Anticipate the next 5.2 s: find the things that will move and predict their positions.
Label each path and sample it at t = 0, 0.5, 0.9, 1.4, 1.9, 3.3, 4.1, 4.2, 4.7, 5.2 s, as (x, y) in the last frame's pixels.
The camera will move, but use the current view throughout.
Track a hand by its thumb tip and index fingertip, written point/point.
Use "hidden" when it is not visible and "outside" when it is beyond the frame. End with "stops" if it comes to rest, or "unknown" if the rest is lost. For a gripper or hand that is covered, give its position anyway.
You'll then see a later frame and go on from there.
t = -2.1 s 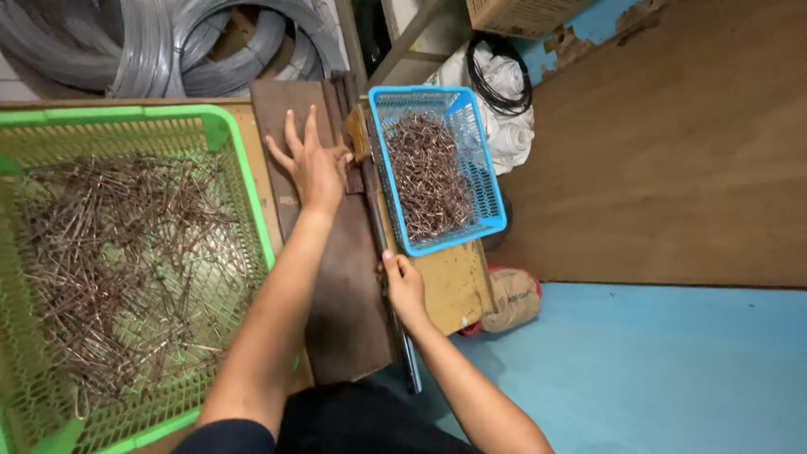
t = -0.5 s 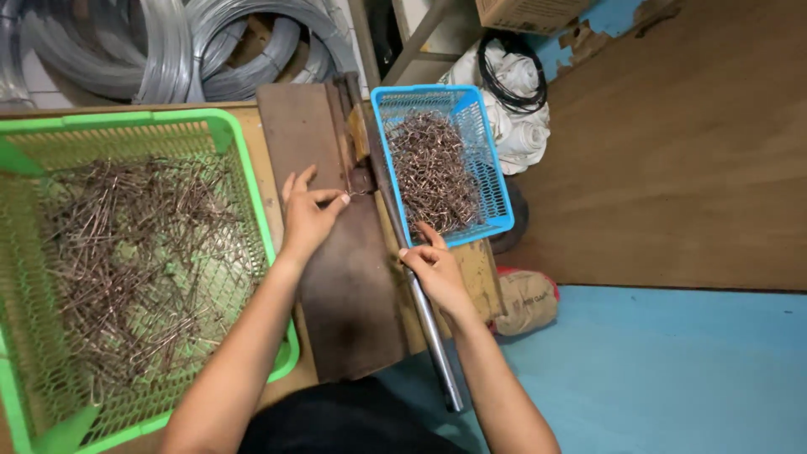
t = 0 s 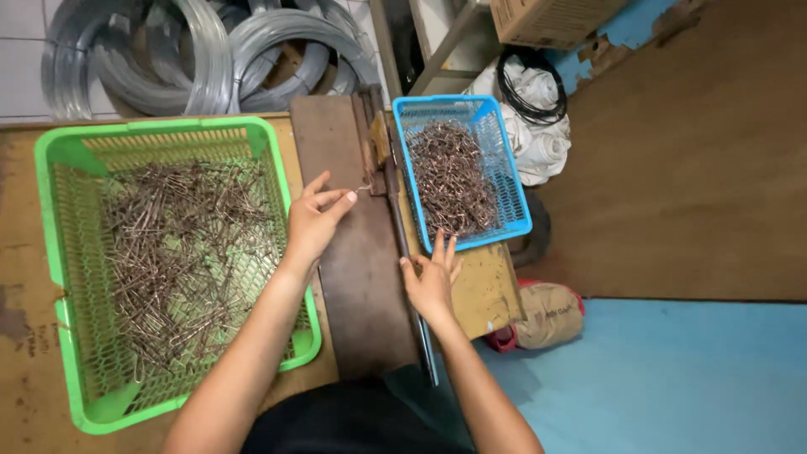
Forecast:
small copper wire piece: (362, 189) (414, 210) (435, 178) hidden hidden hidden hidden hidden hidden hidden
small copper wire piece: hidden hidden hidden hidden hidden (273, 269) (345, 250) (343, 249) (350, 253) (336, 195)
left hand: (354, 200)/(350, 192) (406, 215)/(406, 208) (427, 181)/(427, 175) (428, 170)/(435, 160) (223, 294)/(224, 282) (256, 277)/(257, 272) (322, 273)/(326, 259) (322, 271)/(325, 258) (328, 261)/(333, 253) (319, 204)/(317, 196)
right hand: (403, 263)/(409, 264) (421, 207)/(429, 205) (444, 180)/(451, 177) (466, 168)/(466, 162) (306, 230)/(299, 225) (289, 269)/(292, 259) (369, 235)/(364, 235) (368, 238)/(362, 236) (372, 240)/(369, 248) (397, 262)/(413, 265)

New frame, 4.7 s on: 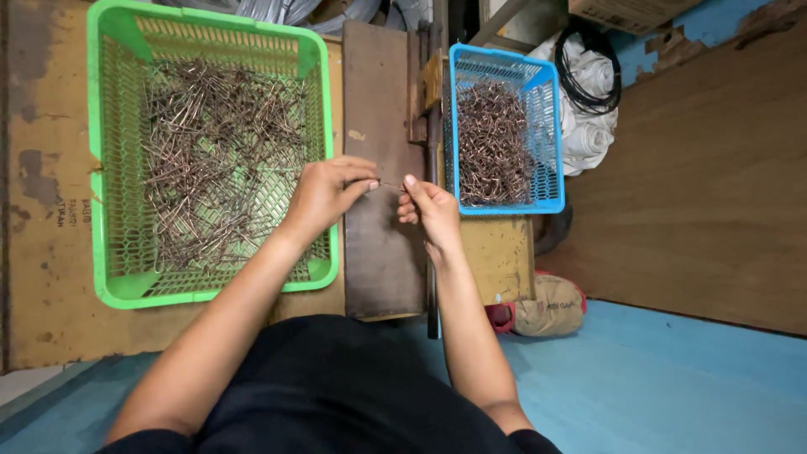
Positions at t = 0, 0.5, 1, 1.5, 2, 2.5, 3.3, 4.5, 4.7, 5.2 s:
metal press lever: (430, 262) (441, 226) (444, 212) (479, 181) (473, 179) (470, 190) (451, 208) (440, 211) stops
small copper wire piece: (391, 188) (391, 122) (406, 94) (410, 85) (420, 91) (436, 88) (443, 90) (440, 90) stops
left hand: (371, 188)/(378, 181) (371, 129)/(371, 120) (387, 99)/(387, 89) (393, 87)/(393, 79) (405, 92)/(404, 85) (423, 92)/(423, 87) (430, 93)/(429, 89) stops
right hand: (413, 181)/(406, 189) (433, 209)/(446, 216) (432, 201)/(444, 208) (462, 181)/(475, 187) (457, 187)/(468, 193) (453, 191)/(462, 194) (450, 194)/(429, 207) (442, 189)/(425, 229) stops

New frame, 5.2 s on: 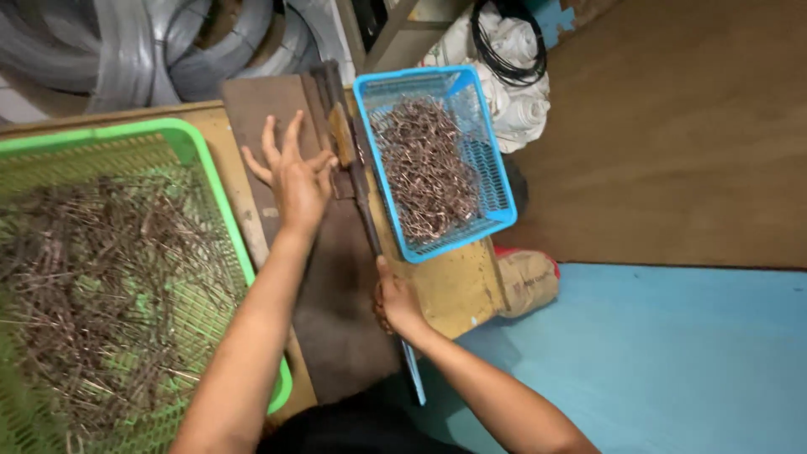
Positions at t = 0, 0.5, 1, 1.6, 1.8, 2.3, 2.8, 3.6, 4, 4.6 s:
metal press lever: (387, 294) (390, 298) (393, 304) (411, 298) (399, 298) (389, 296) (382, 291) stops
small copper wire piece: (344, 159) (345, 162) (345, 170) (352, 192) (341, 217) (339, 219) (366, 233) hidden hidden hidden
left hand: (336, 164)/(335, 158) (335, 166)/(334, 163) (336, 176)/(335, 171) (344, 197)/(342, 192) (331, 226)/(327, 219) (326, 229)/(321, 223) (354, 239)/(353, 233) (428, 160)/(421, 166) (270, 276)/(277, 275) (169, 370)/(148, 346)
right hand: (384, 261)/(380, 308) (384, 267)/(377, 296) (382, 282)/(395, 280) (398, 284)/(405, 280) (391, 289)/(400, 287) (380, 285)/(390, 282) (379, 231)/(386, 230) (442, 165)/(445, 170) (387, 231)/(383, 226) (198, 381)/(178, 356)

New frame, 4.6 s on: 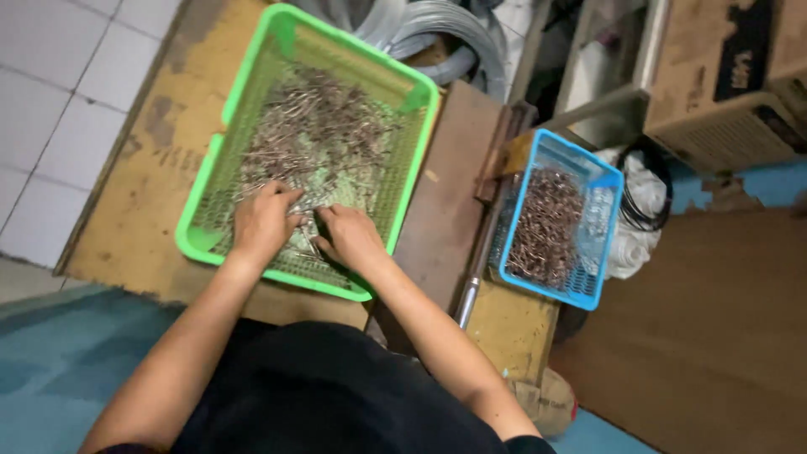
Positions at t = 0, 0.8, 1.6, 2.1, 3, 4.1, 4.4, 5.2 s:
metal press lever: (473, 284) (473, 284) (473, 284) (473, 284) (471, 287) (507, 280) (506, 282) (483, 294)
small copper wire piece: hidden (325, 195) (319, 192) (316, 194) (468, 188) (491, 167) (501, 178) (512, 179)
left hand: (299, 223)/(301, 197) (310, 202)/(308, 191) (305, 197)/(309, 189) (304, 195)/(305, 191) (453, 188)/(455, 185) (480, 165)/(482, 163) (489, 176)/(491, 172) (504, 177)/(504, 175)
right hand: (318, 242)/(320, 215) (346, 183)/(343, 182) (329, 187)/(327, 195) (435, 239)/(437, 233) (469, 279)/(475, 285) (505, 277)/(509, 280) (501, 277)/(505, 279) (482, 272)/(484, 276)

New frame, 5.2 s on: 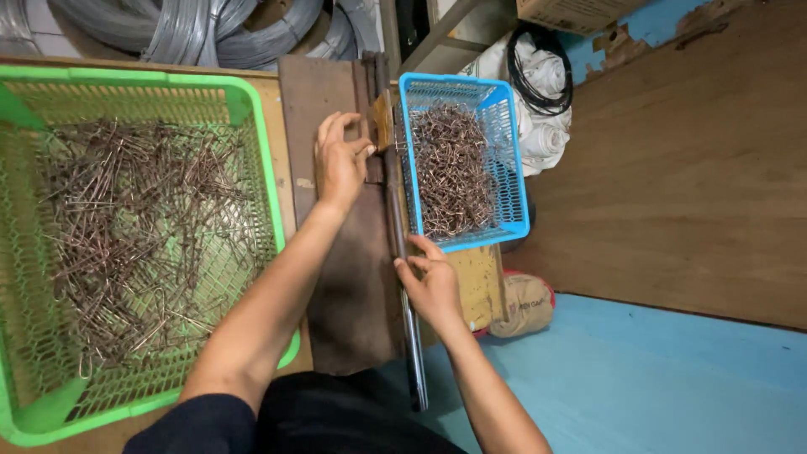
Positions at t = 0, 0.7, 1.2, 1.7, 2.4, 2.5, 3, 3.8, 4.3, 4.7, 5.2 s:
metal press lever: (406, 286) (403, 298) (396, 286) (394, 271) (400, 279) (398, 278) (399, 286) (400, 295) (429, 286) (421, 282) (404, 287)
small copper wire piece: (383, 148) (382, 150) (379, 148) (378, 146) (381, 149) (380, 149) (378, 149) (377, 156) (375, 160) (379, 163) (363, 211)
left hand: (375, 150)/(373, 147) (374, 152)/(374, 149) (370, 150)/(370, 140) (370, 149)/(370, 142) (371, 150)/(372, 145) (372, 151)/(372, 144) (371, 152)/(372, 146) (367, 158)/(368, 155) (367, 162)/(368, 157) (371, 167)/(371, 162) (356, 219)/(356, 212)
right hand: (395, 265)/(400, 265) (403, 248)/(392, 296) (397, 251)/(386, 294) (397, 246)/(387, 291) (400, 248)/(386, 293) (399, 248)/(386, 294) (400, 250)/(388, 296) (389, 268)/(398, 274) (416, 261)/(423, 263) (410, 260)/(415, 263) (396, 268)/(403, 269)

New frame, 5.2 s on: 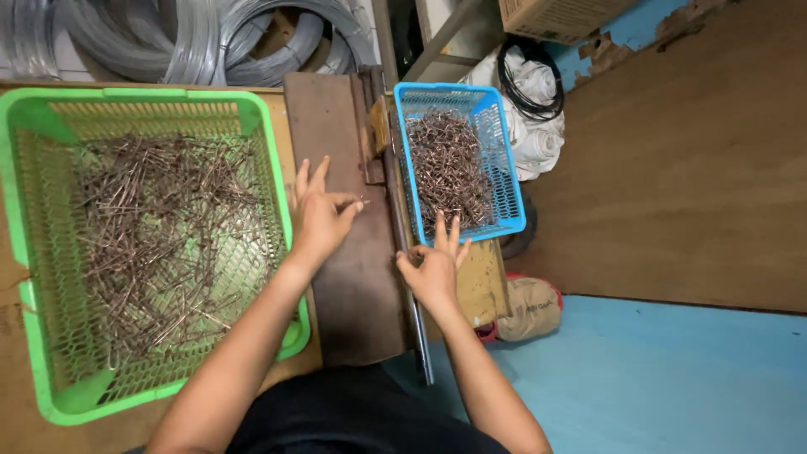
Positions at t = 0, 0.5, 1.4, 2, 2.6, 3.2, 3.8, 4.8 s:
small copper wire piece: (367, 202) (371, 202) (436, 191) hidden hidden hidden hidden hidden
left hand: (360, 209)/(359, 203) (361, 208)/(358, 203) (426, 187)/(425, 186) (406, 176)/(410, 169) (199, 313)/(181, 283) (193, 303)/(197, 292) (212, 309)/(214, 294) (212, 284)/(212, 272)
right hand: (400, 256)/(407, 258) (407, 231)/(413, 229) (443, 197)/(448, 198) (457, 177)/(460, 178) (225, 307)/(217, 285) (223, 314)/(231, 298) (255, 248)/(255, 244) (255, 256)/(260, 256)

